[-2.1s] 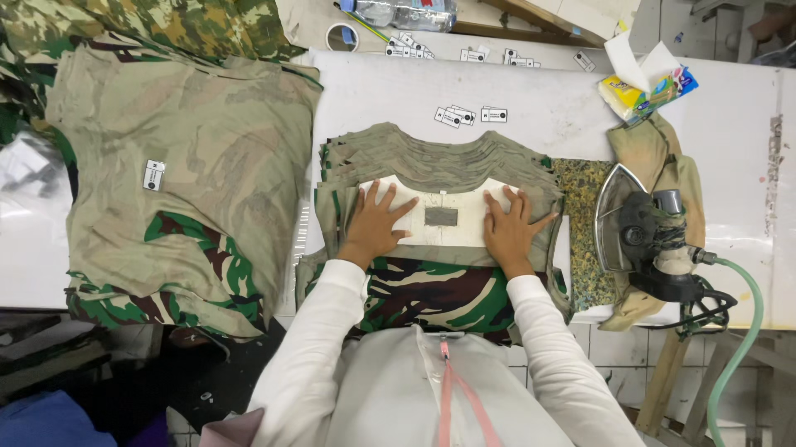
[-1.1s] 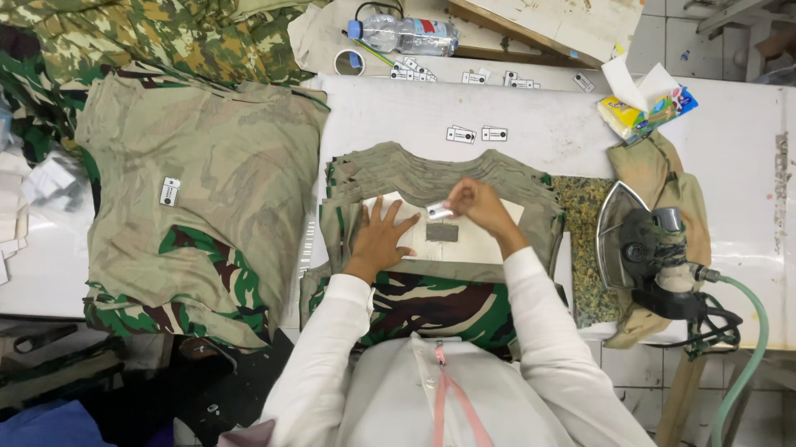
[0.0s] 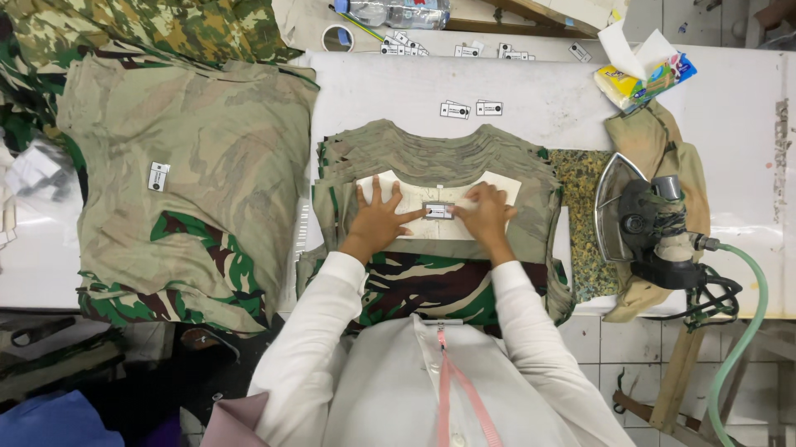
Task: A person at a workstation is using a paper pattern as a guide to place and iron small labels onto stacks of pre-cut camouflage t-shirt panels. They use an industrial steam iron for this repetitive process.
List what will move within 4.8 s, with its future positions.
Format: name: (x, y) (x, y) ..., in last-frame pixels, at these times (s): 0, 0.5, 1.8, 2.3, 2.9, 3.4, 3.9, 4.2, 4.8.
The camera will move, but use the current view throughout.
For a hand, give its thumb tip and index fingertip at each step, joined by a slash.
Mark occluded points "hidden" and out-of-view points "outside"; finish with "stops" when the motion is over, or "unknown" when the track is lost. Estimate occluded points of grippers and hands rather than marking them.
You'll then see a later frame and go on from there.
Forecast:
white paper pattern with window: (438, 212) (442, 214) (412, 207) (392, 193) (247, 196) stops
steam iron with green hose: (647, 223) (638, 215) (456, 204) (512, 221) (439, 205) (618, 225) (636, 228) stops
left hand: (411, 233)/(425, 211) (413, 231)/(429, 208) (386, 198)/(368, 179) (341, 207)/(283, 174) (286, 276)/(257, 250) (127, 432)/(71, 430) (354, 333)/(368, 316) (361, 310)/(375, 309) (371, 307)/(367, 312)
right hand: (453, 212)/(468, 200) (647, 204)/(671, 185) (444, 182)/(455, 173) (527, 202)/(535, 194) (420, 183)/(435, 172) (638, 185)/(645, 191) (496, 331)/(491, 317) (523, 301)/(518, 295) (512, 320)/(508, 310)

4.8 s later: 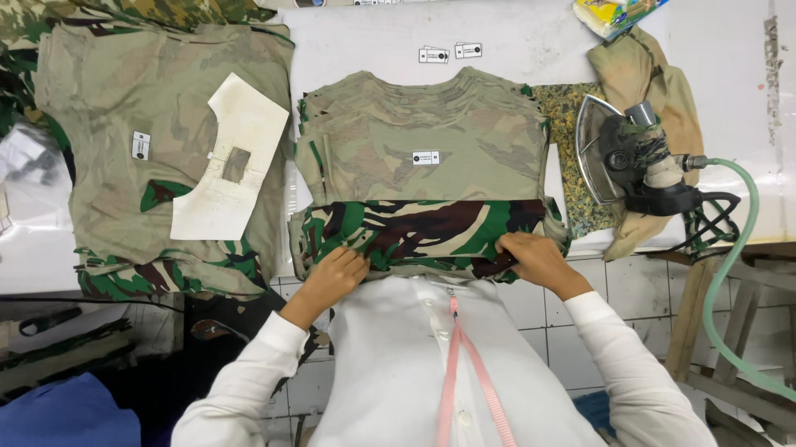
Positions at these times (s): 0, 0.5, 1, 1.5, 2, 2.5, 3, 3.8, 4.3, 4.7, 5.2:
white paper pattern with window: (234, 163) (234, 163) (234, 163) (234, 163) (234, 163) (234, 163) (231, 166) (422, 163) stops
camouflage t-shirt panel: (427, 235) (426, 234) (433, 203) (435, 169) (417, 173) (422, 171) stops
left hand: (365, 262)/(362, 268) (382, 269)/(367, 251) (348, 199)/(351, 200) (399, 143)/(401, 120) (342, 128)/(338, 106) (265, 150)/(229, 149) (187, 214)/(133, 238) (358, 142)/(340, 137) (396, 166)/(390, 135) (394, 172)/(392, 141) (388, 167)/(390, 141)
right hand: (509, 264)/(504, 252) (510, 249)/(509, 256) (525, 204)/(521, 199) (478, 124)/(475, 111) (472, 143)/(478, 117) (457, 161)/(451, 140) (432, 232)/(417, 238) (484, 153)/(485, 133) (469, 153)/(471, 135) (474, 141)/(472, 127) (471, 136)/(464, 124)

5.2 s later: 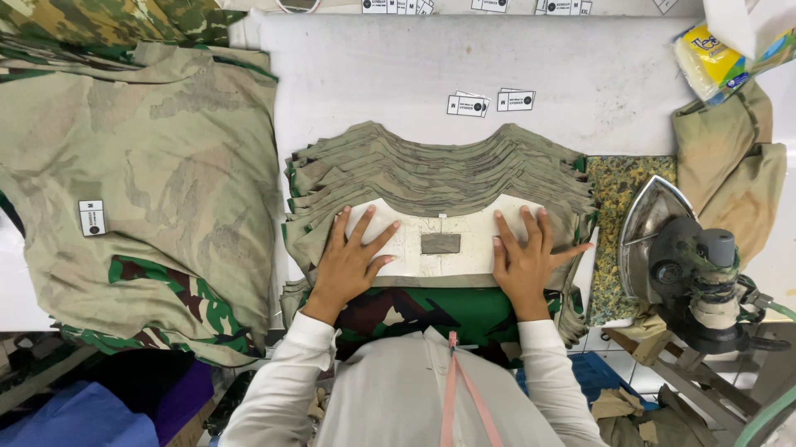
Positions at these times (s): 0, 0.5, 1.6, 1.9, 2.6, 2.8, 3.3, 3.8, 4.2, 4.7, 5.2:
small white label: (468, 106) (468, 106) (468, 106) (468, 106) (468, 106) (468, 106) (468, 106) (468, 106) (468, 106) (465, 146) (462, 191)
left hand: (395, 259)/(399, 225) (325, 222)/(311, 191) (399, 267)/(395, 226) (400, 266)/(395, 226) (399, 269)/(395, 227) (399, 271)/(396, 229) (397, 275)/(404, 237) (399, 273)/(404, 236) (404, 272)/(402, 234) (402, 271)/(402, 234) (399, 267)/(399, 231)
right hand: (500, 234)/(494, 214) (498, 235)/(493, 216) (499, 236)/(496, 216) (500, 236)/(497, 215) (499, 239)/(497, 218) (499, 240)/(497, 220) (497, 245)/(497, 225) (496, 245)/(496, 222) (498, 233)/(500, 218) (462, 99)/(462, 84) (465, 186)/(473, 169)

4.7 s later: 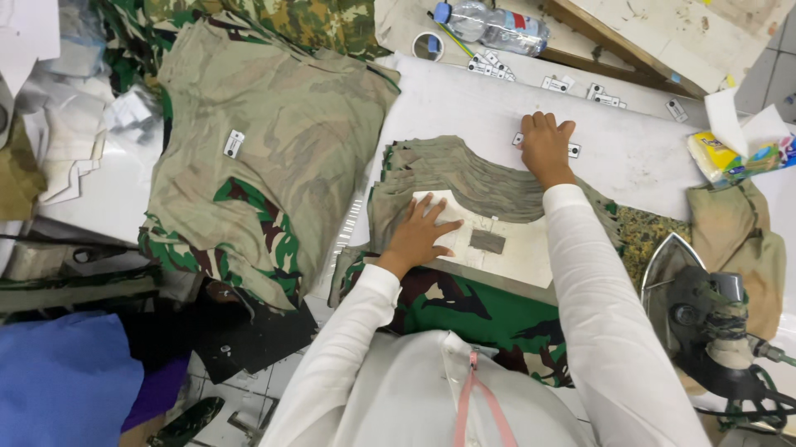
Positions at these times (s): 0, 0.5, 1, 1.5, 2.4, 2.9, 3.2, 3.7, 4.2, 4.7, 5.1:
small white label: (525, 167) (520, 192) (525, 171) hidden hidden hidden (515, 200) (510, 250) stops
right hand: (525, 145)/(528, 132) (523, 189)/(532, 177) (533, 170)/(543, 159) (516, 153)/(517, 141) (505, 149)/(513, 139) (506, 157)/(510, 153) (520, 196)/(520, 193) (517, 251)/(514, 245) stops

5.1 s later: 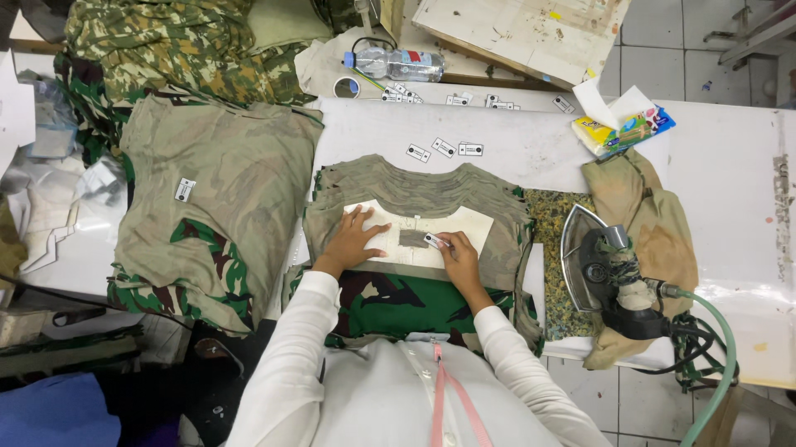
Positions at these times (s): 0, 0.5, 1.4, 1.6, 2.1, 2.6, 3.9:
steam iron with green hose: (606, 269) (606, 269) (606, 269) (606, 269) (606, 269) (606, 269) (452, 240)
small white label: (433, 241) (413, 239) (414, 237) (415, 238) (414, 237) (413, 238) (404, 234)
left hand: (388, 256)/(389, 228) (390, 256)/(403, 234) stops
right hand: (440, 242)/(437, 236) (417, 241)/(423, 237) (420, 242)/(433, 232) (420, 242)/(433, 232) (419, 240)/(432, 232) (420, 240)/(432, 231) (438, 244)/(446, 219)

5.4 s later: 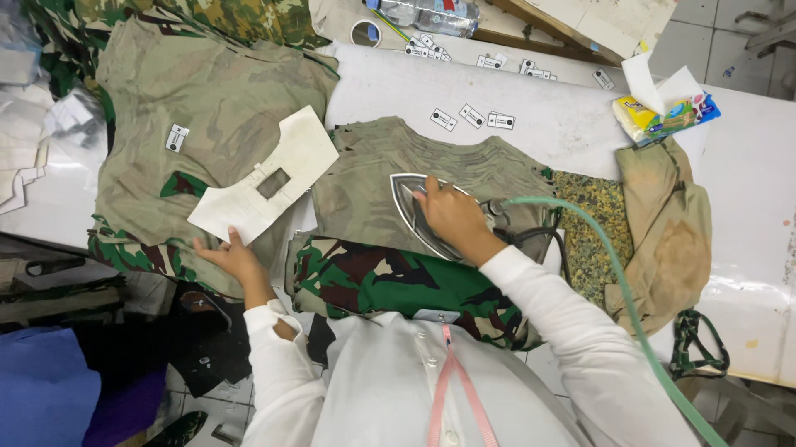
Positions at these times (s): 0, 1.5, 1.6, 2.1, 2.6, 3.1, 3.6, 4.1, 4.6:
steam iron with green hose: (438, 216) (629, 275) stops
camouflage t-shirt panel: (413, 284) (423, 283) (426, 281) (433, 257) (445, 213) (439, 217) (432, 221) (441, 216) (436, 213)
left hand: (233, 231)/(201, 241) (354, 264)/(365, 267) (358, 266)/(370, 271) (356, 228)/(367, 231) (418, 172)/(425, 160) (400, 186)/(402, 161) (477, 247)/(496, 229) (445, 223)/(457, 200) (259, 187)/(218, 184)
right hand: (418, 198)/(436, 194) (504, 326)/(496, 324) (495, 326)/(486, 318) (510, 275)/(502, 263) (495, 192)/(506, 191) (503, 197)/(506, 189) (521, 210)/(534, 203) (484, 203)/(490, 176) (477, 221)/(472, 198)

